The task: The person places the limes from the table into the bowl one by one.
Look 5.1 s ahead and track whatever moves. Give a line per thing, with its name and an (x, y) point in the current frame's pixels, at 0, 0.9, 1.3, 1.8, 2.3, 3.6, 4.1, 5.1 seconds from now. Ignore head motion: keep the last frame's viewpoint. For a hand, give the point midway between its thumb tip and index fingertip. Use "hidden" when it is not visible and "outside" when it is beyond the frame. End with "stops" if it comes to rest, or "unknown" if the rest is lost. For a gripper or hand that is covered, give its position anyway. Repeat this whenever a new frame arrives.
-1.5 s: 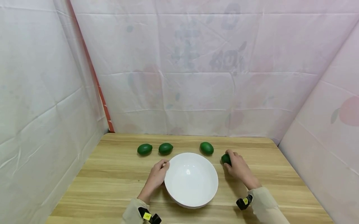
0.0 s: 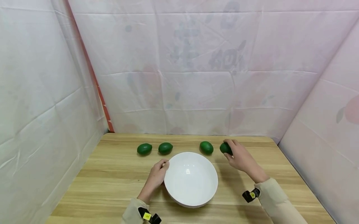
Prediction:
green lime: (226, 149) (217, 151) (213, 155) (208, 161) (202, 170) (197, 188) stops
right hand: (232, 149) (222, 152) (218, 157) (212, 162) (205, 173) (199, 192) stops

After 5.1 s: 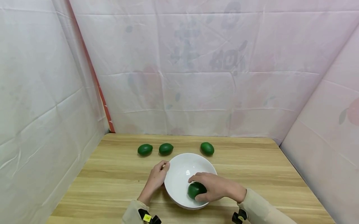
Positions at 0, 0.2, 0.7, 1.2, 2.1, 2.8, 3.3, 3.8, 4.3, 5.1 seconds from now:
green lime: (207, 149) (207, 149) (207, 149) (207, 149) (207, 149) (207, 148) (209, 149) (211, 149) (213, 144) (210, 143)
right hand: (197, 193) (198, 186) (210, 149) (216, 142) (212, 146) (210, 148) (212, 149) (214, 148) (216, 145) (212, 144)

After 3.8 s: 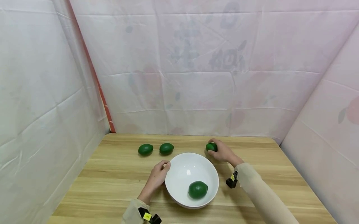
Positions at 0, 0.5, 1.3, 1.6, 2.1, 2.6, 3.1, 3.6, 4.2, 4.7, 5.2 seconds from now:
green lime: (211, 148) (213, 143) (210, 143) (209, 144) (206, 150) (204, 157) (202, 160) (200, 164) (200, 167) stops
right hand: (214, 148) (216, 144) (212, 144) (211, 146) (208, 152) (205, 159) (202, 162) (201, 166) (200, 169) stops

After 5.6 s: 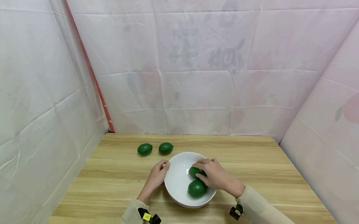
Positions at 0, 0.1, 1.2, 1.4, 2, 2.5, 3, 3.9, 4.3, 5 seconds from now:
right hand: (200, 174) (200, 174) (201, 174) (201, 172) (205, 163) (210, 162) (213, 164) (217, 167) stops

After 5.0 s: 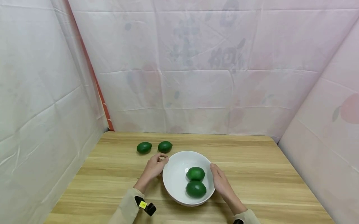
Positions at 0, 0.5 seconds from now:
left hand: (173, 159) (170, 149)

